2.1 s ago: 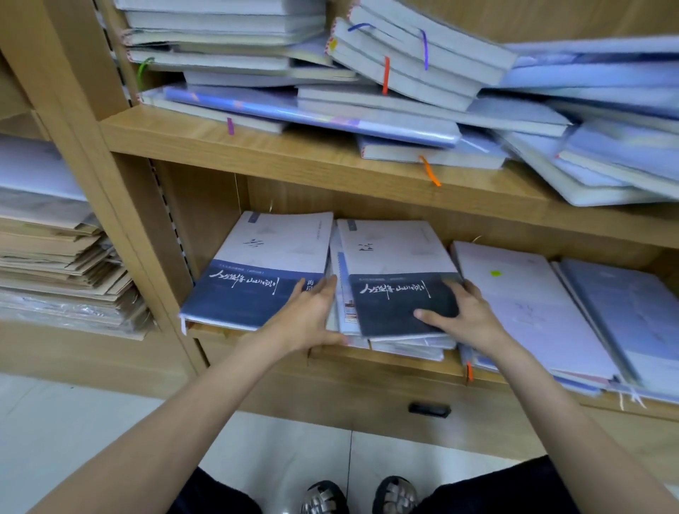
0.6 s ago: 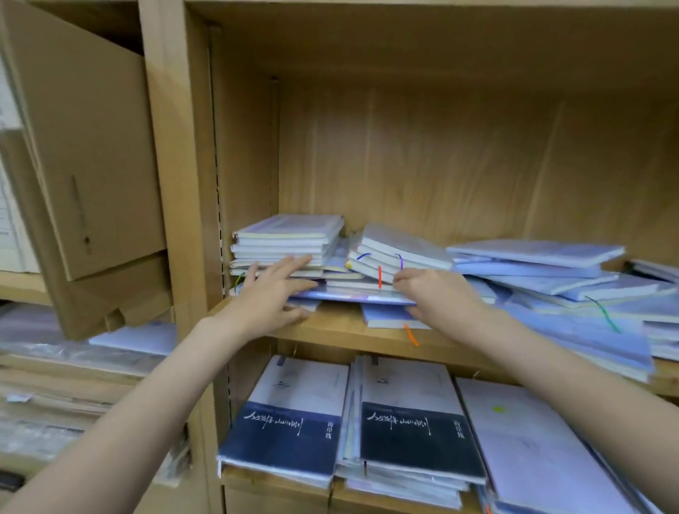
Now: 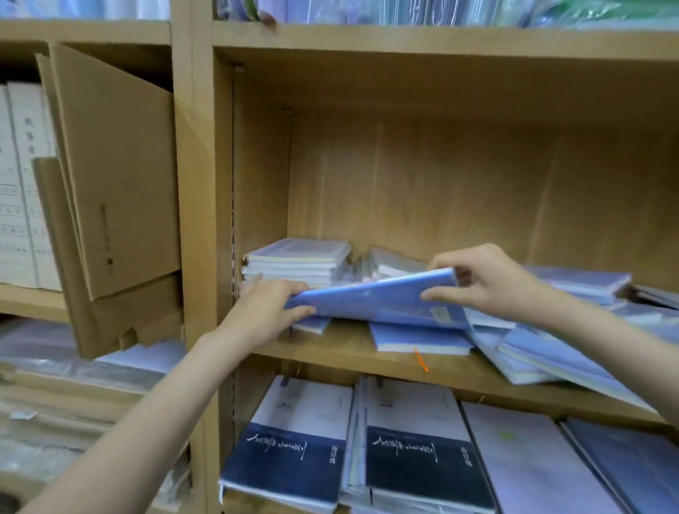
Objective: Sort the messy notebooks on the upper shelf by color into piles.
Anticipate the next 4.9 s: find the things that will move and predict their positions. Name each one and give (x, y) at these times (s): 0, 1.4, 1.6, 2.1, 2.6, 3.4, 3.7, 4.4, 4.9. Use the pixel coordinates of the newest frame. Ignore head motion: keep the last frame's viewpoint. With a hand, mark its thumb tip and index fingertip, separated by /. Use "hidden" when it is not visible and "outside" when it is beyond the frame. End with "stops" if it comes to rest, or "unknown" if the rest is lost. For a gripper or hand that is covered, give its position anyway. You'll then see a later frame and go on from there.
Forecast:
hot-air balloon notebook: (377, 301) outside outside (414, 484) (457, 451) (541, 479) (542, 473) (549, 479) (549, 479)
pale grid-pattern notebook: (434, 322) (434, 322) (434, 322) (434, 322) (434, 322) (434, 322) (434, 322) (412, 321) (407, 320)
bunch of small grey notebooks with ribbons: (395, 265) (395, 265) (395, 265) (395, 265) (395, 265) (395, 265) (395, 265) (395, 265) (421, 284)
left hand: (315, 302)/(307, 305) outside/(234, 480) outside/(280, 474) (365, 494)/(359, 451) (419, 449)/(411, 410) (500, 494)/(496, 464) (485, 480)/(485, 450) (361, 313)/(364, 288) (394, 305)/(422, 267)
right hand: (415, 299)/(429, 292) outside/(330, 480) outside/(380, 493) (466, 502)/(463, 474) (532, 506)/(510, 467) outside (558, 493)/(557, 442) (456, 322)/(465, 305) (474, 310)/(458, 313)

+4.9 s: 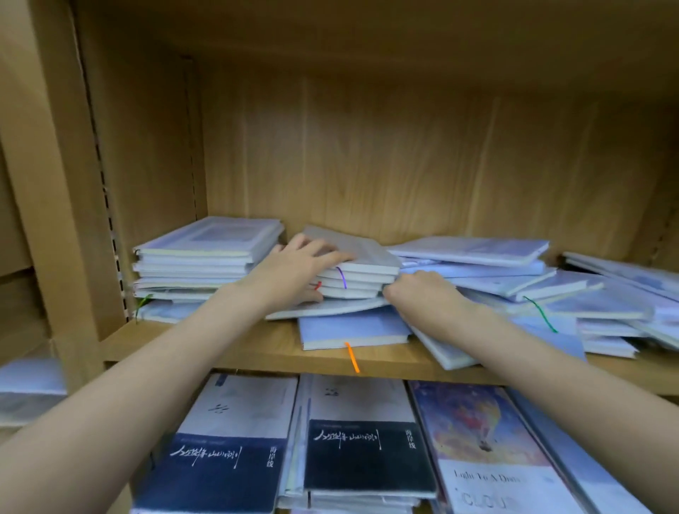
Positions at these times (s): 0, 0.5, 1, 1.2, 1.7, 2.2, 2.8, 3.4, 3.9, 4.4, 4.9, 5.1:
pale grid-pattern notebook: (339, 306) (362, 268) (392, 318) (407, 319) (394, 310) (423, 256) (492, 492) outside (355, 483) (340, 467) (229, 444) (231, 449)
bunch of small grey notebooks with ribbons: (355, 265) (347, 250) (331, 272) stops
left hand: (325, 290)/(353, 246) (316, 254)/(345, 226) (359, 354)/(370, 319) (350, 370)/(364, 321) (358, 370)/(368, 300) (328, 346)/(357, 259) (423, 501)/(367, 334) outside/(311, 446) (306, 499)/(303, 454) (279, 493)/(287, 445) (197, 467)/(208, 419) outside/(208, 466)
right hand: (409, 290)/(393, 294) (410, 233)/(400, 232) (448, 333)/(446, 304) (475, 321)/(485, 306) (425, 301)/(426, 303) (462, 222)/(469, 232) (596, 392)/(572, 308) (422, 474)/(436, 458) (408, 504)/(410, 462) (416, 505)/(403, 453) (262, 471)/(262, 434) (255, 506)/(261, 454)

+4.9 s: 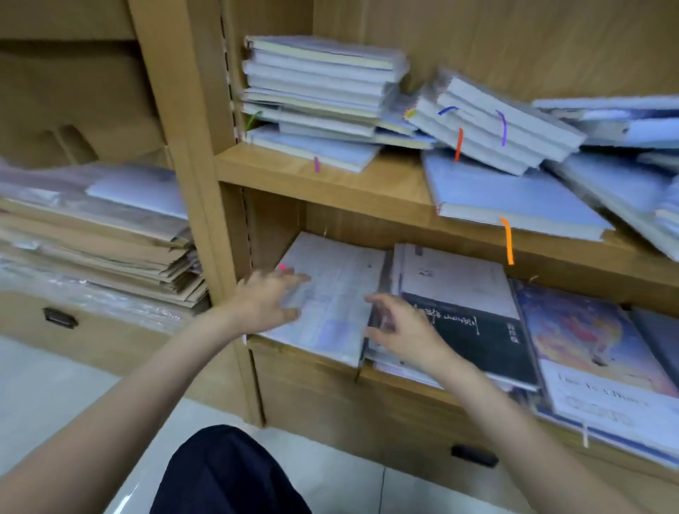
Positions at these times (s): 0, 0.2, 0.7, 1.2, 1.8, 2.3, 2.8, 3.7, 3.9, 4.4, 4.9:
bunch of small grey notebooks with ribbons: (493, 122) (493, 122) (493, 122) (493, 122) (488, 97) (505, 63) (591, 54) stops
stack of small pale notebooks: (324, 76) (324, 76) (324, 76) (324, 76) (324, 76) (324, 76) (324, 76) outside (340, 67) (333, 82) (333, 82)
blue-purple landscape notebook: hidden hidden hidden hidden hidden hidden hidden (386, 35) (378, 92) (360, 85) (346, 137)
left hand: (297, 307)/(307, 269) (282, 347)/(304, 309) (276, 327)/(300, 296) (315, 230)/(340, 197) (388, 124)/(380, 61) (319, 143)/(323, 67) (327, 138)/(355, 48) (336, 1)/outside (315, 105)/(333, 51) (277, 106)/(313, 62) (282, 141)/(291, 126)
right hand: (361, 325)/(360, 293) (350, 351)/(355, 311) (351, 350)/(347, 313) (459, 333)/(448, 265) (476, 148)/(499, 75) (490, 122)/(499, 63) (389, 155)/(401, 121) (432, 32)/(433, 21) (415, 97)/(452, 84) (411, 81)/(428, 80) (390, 154)/(399, 139)

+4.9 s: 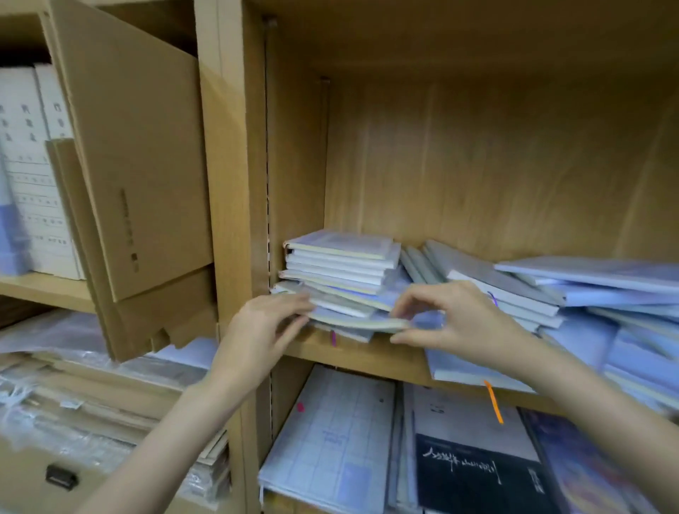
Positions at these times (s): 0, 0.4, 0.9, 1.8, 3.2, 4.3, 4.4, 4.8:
stack of small pale notebooks: (339, 260) (339, 260) (339, 260) (339, 260) (339, 260) (365, 247) stops
blue-purple landscape notebook: (355, 319) (345, 316) (376, 359) (434, 388) (364, 253) (374, 223) stops
grey notebook with purple ribbon: (357, 298) (357, 298) hidden hidden hidden (370, 306) (370, 307) (380, 298)
left hand: (307, 319)/(314, 308) (297, 336)/(306, 302) (334, 394)/(347, 364) (420, 366)/(428, 301) (350, 314)/(351, 280) (342, 259)/(338, 242) (343, 252)/(339, 236) (342, 250)/(337, 235)
right hand: (389, 338)/(395, 322) (401, 315)/(385, 312) (443, 367)/(442, 353) (528, 351)/(563, 326) (421, 319)/(412, 286) (388, 348)/(379, 307) (398, 327)/(384, 294) (460, 327)/(449, 316)

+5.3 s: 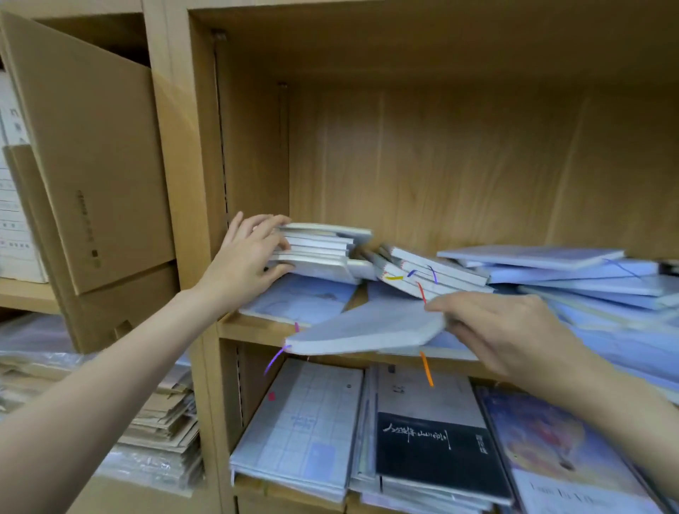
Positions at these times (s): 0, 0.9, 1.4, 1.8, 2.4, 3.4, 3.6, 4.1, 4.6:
stack of small pale notebooks: (316, 252) (285, 288) stops
blue-purple landscape notebook: (324, 230) (307, 248) stops
grey notebook with purple ribbon: (369, 326) (401, 252) (398, 251) (376, 260) stops
lavender notebook with blue ribbon: (530, 255) (530, 255) (530, 255) (506, 255) (515, 257) (459, 247) (449, 238) (436, 244) (436, 244)
pair of blue and lavender notebooks: (562, 272) (562, 272) (562, 272) (562, 272) (562, 272) (520, 266) (509, 265) (545, 232) (514, 268)
left hand: (289, 264)/(286, 249) (344, 303)/(334, 267) (348, 306)/(331, 281) (363, 288)/(337, 253) (448, 318)/(439, 277) (440, 278)/(435, 269) (417, 265)/(404, 260) (414, 319)/(397, 277) (414, 308)/(395, 272)
right hand: (435, 310)/(428, 312) (453, 252)/(462, 252) (422, 271)/(416, 254) (508, 265)/(507, 239) (541, 269)/(524, 251) (545, 285)/(540, 250) (530, 278)/(533, 254) (573, 220)/(598, 220) (539, 293)/(546, 259)

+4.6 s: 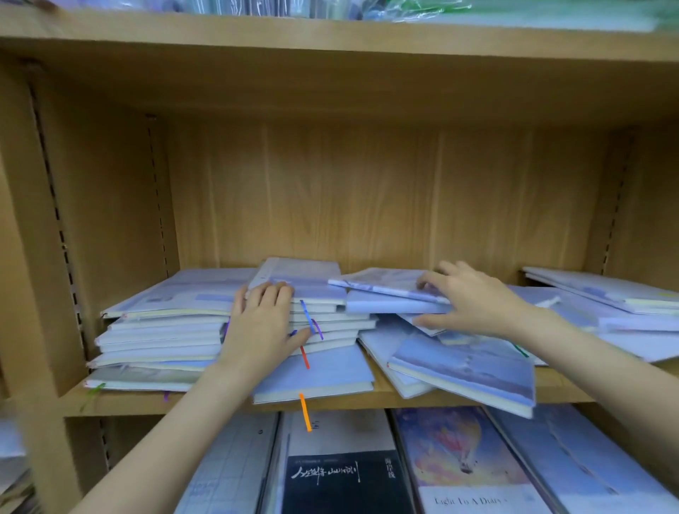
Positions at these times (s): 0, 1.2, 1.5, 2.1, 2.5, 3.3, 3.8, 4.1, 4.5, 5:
pair of blue and lavender notebooks: (395, 290) (311, 269) (343, 280) (351, 269) (338, 266) (327, 269) stops
blue notebook with green ribbon: (440, 294) (440, 294) (440, 294) (466, 302) (470, 301) (466, 310) (494, 313) (509, 315) (512, 317) (563, 281)
left hand: (304, 343)/(283, 308) (308, 342)/(274, 275) (333, 322)/(328, 254) (369, 302)/(375, 286) (337, 307)/(357, 286) (419, 351)/(417, 329) (453, 366)/(441, 332) (462, 363)/(444, 302) (448, 376)/(451, 330) (496, 344)/(471, 293)
right hand: (409, 315)/(416, 281) (310, 305)/(321, 269) (389, 318)/(389, 271) (462, 336)/(474, 314) (468, 307)/(483, 314) (472, 344)/(468, 302) (500, 349)/(490, 307) (529, 359)/(508, 302) (550, 362)/(524, 319) (586, 290)/(590, 292)

